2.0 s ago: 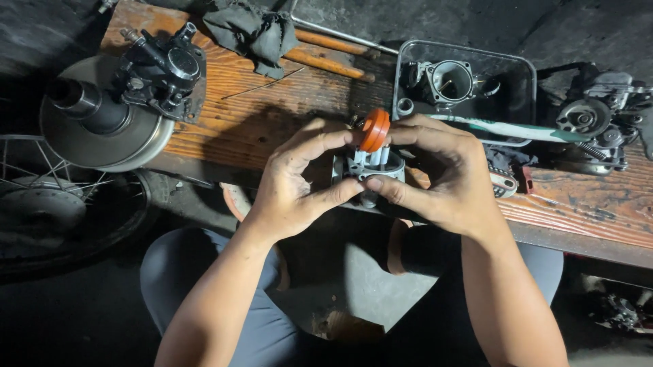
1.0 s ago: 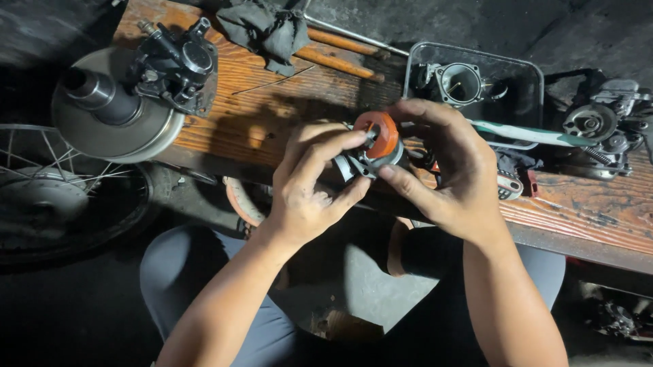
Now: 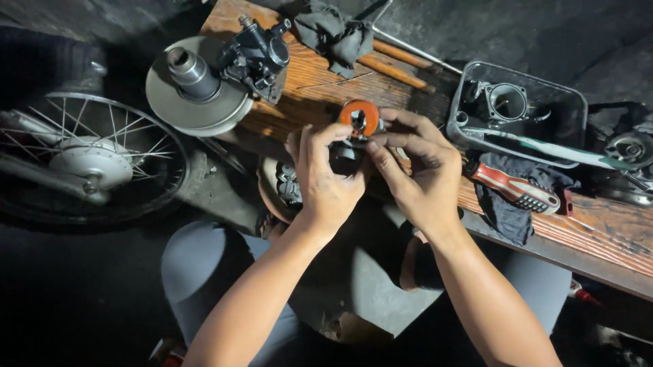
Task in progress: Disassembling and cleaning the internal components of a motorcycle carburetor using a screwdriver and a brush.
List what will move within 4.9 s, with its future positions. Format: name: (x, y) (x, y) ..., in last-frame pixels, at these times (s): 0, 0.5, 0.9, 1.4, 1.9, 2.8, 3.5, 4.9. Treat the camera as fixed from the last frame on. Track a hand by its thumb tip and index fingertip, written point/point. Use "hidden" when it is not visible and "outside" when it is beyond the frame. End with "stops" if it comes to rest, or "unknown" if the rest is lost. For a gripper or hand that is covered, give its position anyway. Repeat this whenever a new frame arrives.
silver carburetor body: (353, 147) (356, 146) (356, 147) (363, 145) (369, 143) (369, 144) (368, 137) (366, 134)
orange carburetor float: (359, 117) (368, 118) (368, 118) (374, 113) (372, 112) (373, 114) (378, 123) (371, 109)
left hand: (363, 151)/(348, 130) (373, 162)/(352, 144) (380, 153)/(354, 141) (384, 153)/(358, 129) (366, 134)/(371, 127) (364, 138)/(355, 135) (365, 138)/(360, 139) (351, 120)/(348, 119)
right hand: (372, 151)/(370, 141) (381, 142)/(379, 145) (380, 145)/(386, 143) (385, 147)/(382, 135) (374, 150)/(379, 133) (353, 158)/(381, 135) (351, 160)/(383, 135) (354, 153)/(396, 116)

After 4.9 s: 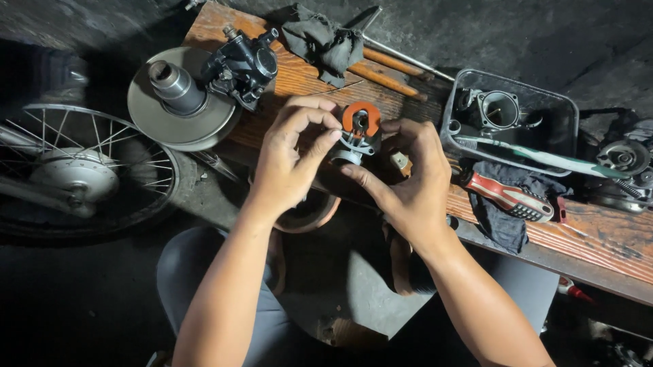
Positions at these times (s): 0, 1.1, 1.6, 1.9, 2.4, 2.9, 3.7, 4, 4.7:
silver carburetor body: (356, 145) (347, 139) (351, 138) (350, 140) (348, 138) (345, 136) (357, 139) (355, 133) (364, 132)
orange carburetor float: (360, 119) (359, 128) (359, 132) (362, 136) (361, 134) (363, 127) (416, 163) stops
left hand: (340, 131)/(338, 129) (309, 142)/(305, 125) (362, 167)/(339, 109) (352, 173)/(348, 101) (352, 168)/(349, 97) (350, 167)/(347, 97) (354, 167)/(360, 127) (357, 158)/(361, 123) (359, 156)/(369, 134)
right hand: (344, 163)/(386, 127) (339, 168)/(381, 122) (386, 172)/(389, 120) (372, 166)/(373, 111) (362, 162)/(358, 117) (364, 157)/(361, 109) (431, 143)/(406, 139) (385, 155)/(378, 144) (380, 150)/(381, 141)

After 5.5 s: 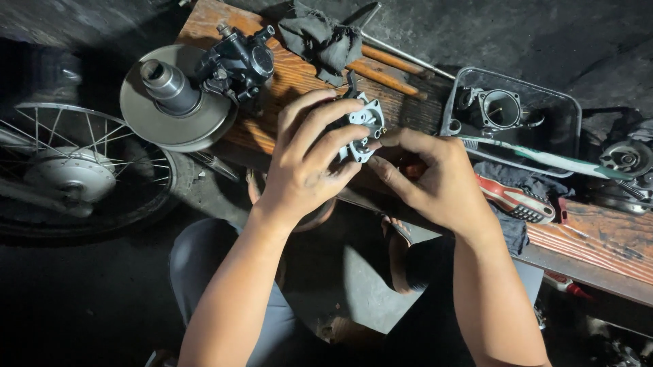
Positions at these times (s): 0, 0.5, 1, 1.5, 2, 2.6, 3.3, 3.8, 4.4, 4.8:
orange carburetor float: (413, 169) (412, 174) (428, 163) (503, 146) (464, 153) (432, 167) (393, 156) stops
tiny float needle valve: hidden hidden hidden (450, 123) (411, 130) (379, 149) (375, 149) (375, 154) stops
left hand: (363, 153)/(365, 132) (357, 148)/(366, 135) (356, 152)/(356, 131) (364, 158)/(349, 123) (369, 170)/(358, 123) (376, 152)/(371, 149) (370, 162)/(369, 146) (370, 165)/(372, 147) (369, 158)/(372, 147) (363, 163)/(369, 150)
right hand: (384, 171)/(381, 153) (379, 168)/(377, 151) (390, 152)/(387, 140) (464, 116)/(464, 115) (423, 133)/(423, 129) (389, 152)/(390, 150) (375, 191)/(414, 112) (374, 193)/(403, 114) (380, 192)/(411, 147) (374, 189)/(389, 160)

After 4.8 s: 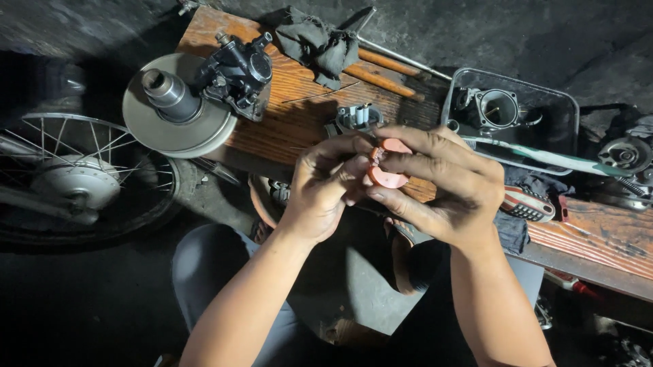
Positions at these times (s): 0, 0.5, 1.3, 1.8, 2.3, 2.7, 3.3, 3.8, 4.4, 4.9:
silver carburetor body: (356, 119) (356, 119) (356, 119) (356, 119) (356, 119) (368, 145) (381, 166) stops
orange carburetor float: (390, 163) (390, 157) (395, 156) (405, 150) (436, 129) (417, 130) (418, 148) (416, 157) (413, 158) (410, 159)
left hand: (359, 167)/(365, 153) (360, 165)/(366, 152) (368, 166)/(370, 154) (367, 163)/(365, 140) (350, 150)/(330, 131) (361, 172)/(352, 116) (385, 197)/(378, 134) (387, 201)/(377, 133) (383, 199)/(377, 132) (383, 197)/(377, 132)
right hand: (371, 192)/(384, 163) (376, 188)/(387, 160) (381, 193)/(388, 162) (395, 188)/(402, 156) (418, 167)/(432, 134) (409, 164)/(411, 135) (414, 188)/(416, 151) (412, 199)/(414, 164) (411, 200)/(411, 169) (408, 201)/(406, 170)

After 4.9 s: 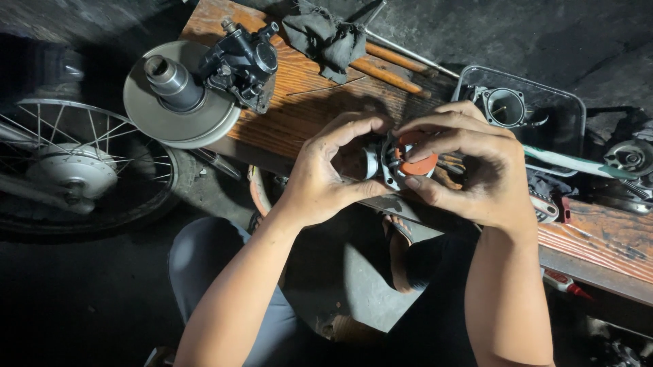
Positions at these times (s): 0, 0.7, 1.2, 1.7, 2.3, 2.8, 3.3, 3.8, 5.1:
orange carburetor float: (417, 154) (413, 156) (405, 150) (404, 149) (402, 150) (400, 149) (397, 148) stops
left hand: (388, 191)/(384, 126) (389, 190)/(384, 124) (379, 185)/(375, 123) (379, 183)/(377, 123) (382, 183)/(378, 127) (380, 182)/(375, 122) (374, 181)/(388, 127) (372, 177)/(389, 148) (373, 175)/(390, 143)
right hand: (413, 196)/(412, 164) (411, 195)/(404, 147) (404, 186)/(405, 144) (402, 183)/(400, 145) (402, 184)/(397, 133) (399, 181)/(392, 133) (395, 182)/(389, 137) (401, 181)/(396, 124) (397, 174)/(396, 123)

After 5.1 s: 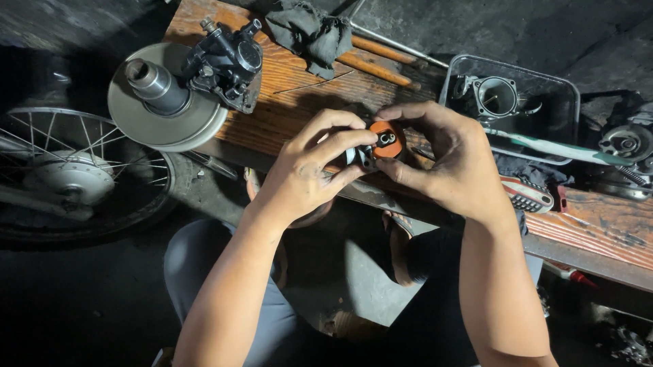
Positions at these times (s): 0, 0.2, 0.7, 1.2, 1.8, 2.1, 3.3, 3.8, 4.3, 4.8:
thin metal float hinge pin: hidden hidden hidden hidden hidden hidden (415, 155) (394, 162) (393, 157) (391, 156)
left hand: (363, 172)/(377, 139) (362, 171)/(376, 138) (362, 172)/(374, 141) (359, 185)/(342, 104) (288, 136)/(284, 137) (284, 138)/(279, 142) (379, 185)/(374, 105) (367, 174)/(365, 110) (381, 181)/(365, 118) (384, 181)/(365, 119)
right hand: (385, 170)/(382, 118) (385, 170)/(381, 119) (387, 171)/(382, 118) (388, 180)/(382, 122) (388, 187)/(379, 121) (395, 187)/(387, 119) (424, 160)/(432, 160) (409, 169)/(412, 165) (406, 169)/(409, 160) (404, 165)/(409, 159)

